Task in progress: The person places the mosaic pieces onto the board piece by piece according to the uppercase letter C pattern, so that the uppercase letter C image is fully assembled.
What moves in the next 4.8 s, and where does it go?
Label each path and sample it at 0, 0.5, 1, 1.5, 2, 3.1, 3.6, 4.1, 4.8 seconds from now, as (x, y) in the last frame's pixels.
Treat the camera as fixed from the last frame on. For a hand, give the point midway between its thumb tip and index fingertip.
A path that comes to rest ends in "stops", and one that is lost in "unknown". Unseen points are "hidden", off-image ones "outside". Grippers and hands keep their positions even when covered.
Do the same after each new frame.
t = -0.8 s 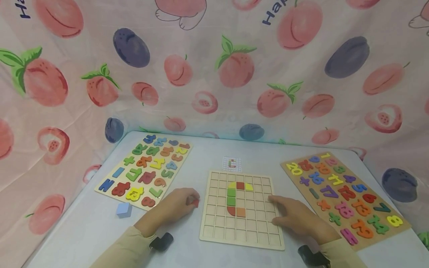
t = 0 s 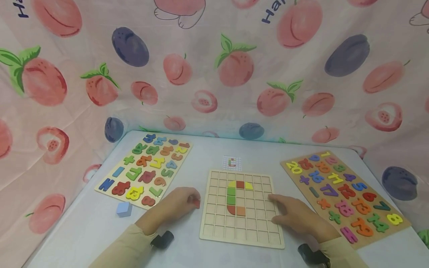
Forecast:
red quarter-circle mosaic piece: (198, 203) (198, 205) (199, 205) (199, 203) (201, 201) (231, 203) (243, 208) (250, 211) (251, 212)
left hand: (200, 203) (202, 203) (200, 203) (201, 203) (203, 200) (231, 203) (243, 208) (251, 210) (251, 212)

